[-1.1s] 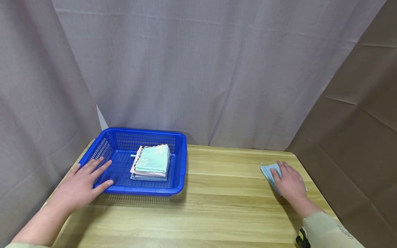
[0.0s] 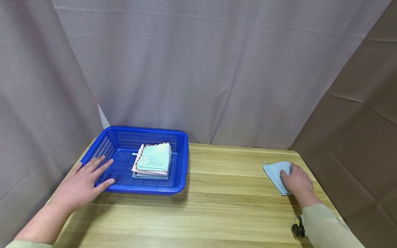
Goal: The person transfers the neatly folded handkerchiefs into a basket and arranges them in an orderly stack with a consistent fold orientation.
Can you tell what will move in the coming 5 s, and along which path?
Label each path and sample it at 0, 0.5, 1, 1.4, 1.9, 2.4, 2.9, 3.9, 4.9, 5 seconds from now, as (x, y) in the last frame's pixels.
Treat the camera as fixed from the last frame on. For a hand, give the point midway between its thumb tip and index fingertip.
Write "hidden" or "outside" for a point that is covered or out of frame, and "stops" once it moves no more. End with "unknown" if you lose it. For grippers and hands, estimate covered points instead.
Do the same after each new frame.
light blue folded handkerchief with a bear motif: (282, 178) (282, 177) (282, 178) (282, 178) (283, 178) (284, 178) (283, 178) (283, 177) (277, 173) (275, 172)

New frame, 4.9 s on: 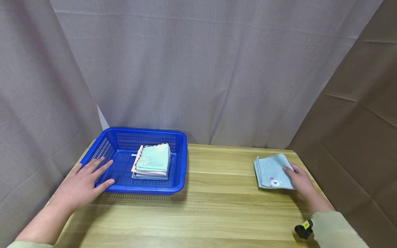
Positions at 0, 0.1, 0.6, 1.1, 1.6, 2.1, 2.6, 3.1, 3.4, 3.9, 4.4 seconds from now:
light blue folded handkerchief with a bear motif: (275, 172) (274, 171) (268, 167) (262, 164) (253, 161) (241, 160) (234, 158) (227, 155) (223, 153) (217, 150) (207, 148)
right hand: (290, 163) (289, 163) (285, 159) (279, 156) (269, 154) (258, 152) (250, 151) (244, 147) (240, 145) (235, 143) (226, 141)

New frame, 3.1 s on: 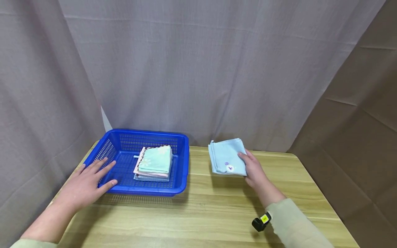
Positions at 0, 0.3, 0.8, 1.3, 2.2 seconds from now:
light blue folded handkerchief with a bear motif: (228, 157) (224, 155) (218, 152) (209, 150) (194, 149)
right hand: (245, 150) (242, 148) (236, 145) (227, 144) (214, 142)

